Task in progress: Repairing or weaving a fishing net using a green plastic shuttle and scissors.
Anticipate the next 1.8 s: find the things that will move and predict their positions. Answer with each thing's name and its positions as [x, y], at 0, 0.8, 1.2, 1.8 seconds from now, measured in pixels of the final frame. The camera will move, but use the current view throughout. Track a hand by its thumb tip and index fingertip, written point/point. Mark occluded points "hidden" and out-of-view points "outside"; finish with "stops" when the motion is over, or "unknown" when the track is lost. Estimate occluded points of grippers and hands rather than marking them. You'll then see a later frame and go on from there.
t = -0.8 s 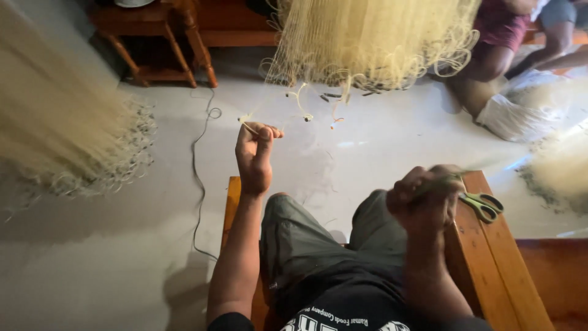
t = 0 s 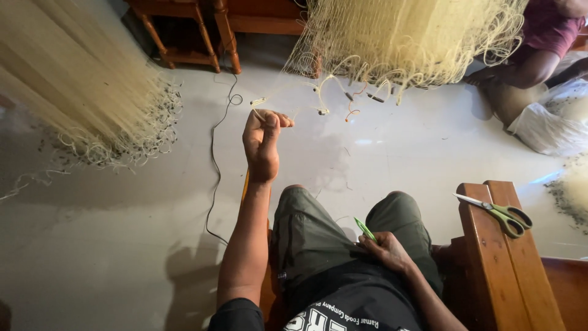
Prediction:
green plastic net shuttle: [366, 231] [447, 208] [510, 191] [334, 134]
fishing net edge cord with small weights: [259, 114] [244, 111] [244, 113] [271, 127]
left hand: [273, 118]/[279, 124] [271, 126]/[264, 123] [261, 116]/[263, 125] [287, 127]/[294, 148]
right hand: [360, 237]/[377, 250] [432, 222]/[426, 224] [499, 200]/[477, 205] [351, 133]/[355, 127]

